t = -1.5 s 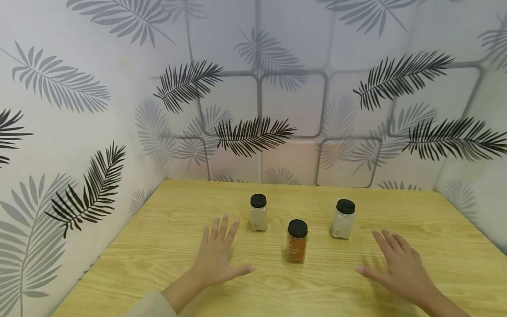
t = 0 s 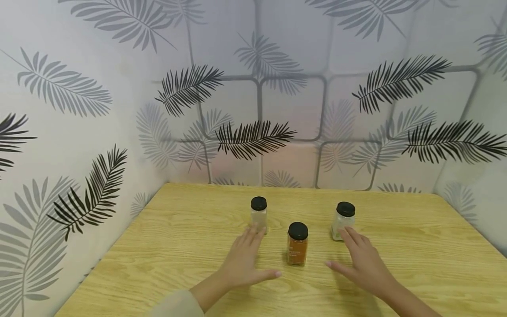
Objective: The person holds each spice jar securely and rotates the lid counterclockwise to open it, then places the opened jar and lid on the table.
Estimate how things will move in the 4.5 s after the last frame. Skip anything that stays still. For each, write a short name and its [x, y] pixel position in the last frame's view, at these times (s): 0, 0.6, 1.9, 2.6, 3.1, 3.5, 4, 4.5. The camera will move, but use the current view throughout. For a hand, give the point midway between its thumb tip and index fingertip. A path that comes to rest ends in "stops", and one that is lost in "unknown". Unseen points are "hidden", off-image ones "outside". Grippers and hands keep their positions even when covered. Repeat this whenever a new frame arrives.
left hand: [273, 240] [281, 241] [293, 233] [296, 235] [297, 235] [298, 236] stops
right hand: [326, 237] [316, 235] [299, 226] [292, 224] stops

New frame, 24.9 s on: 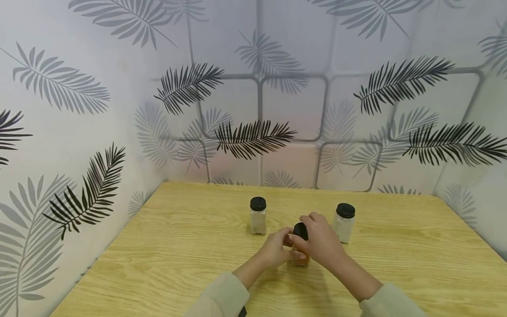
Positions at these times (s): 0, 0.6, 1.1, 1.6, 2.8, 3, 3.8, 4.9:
black screw lid: [302, 231] [302, 231] [302, 230] [303, 232] [302, 231] [303, 231] [302, 229] [313, 227]

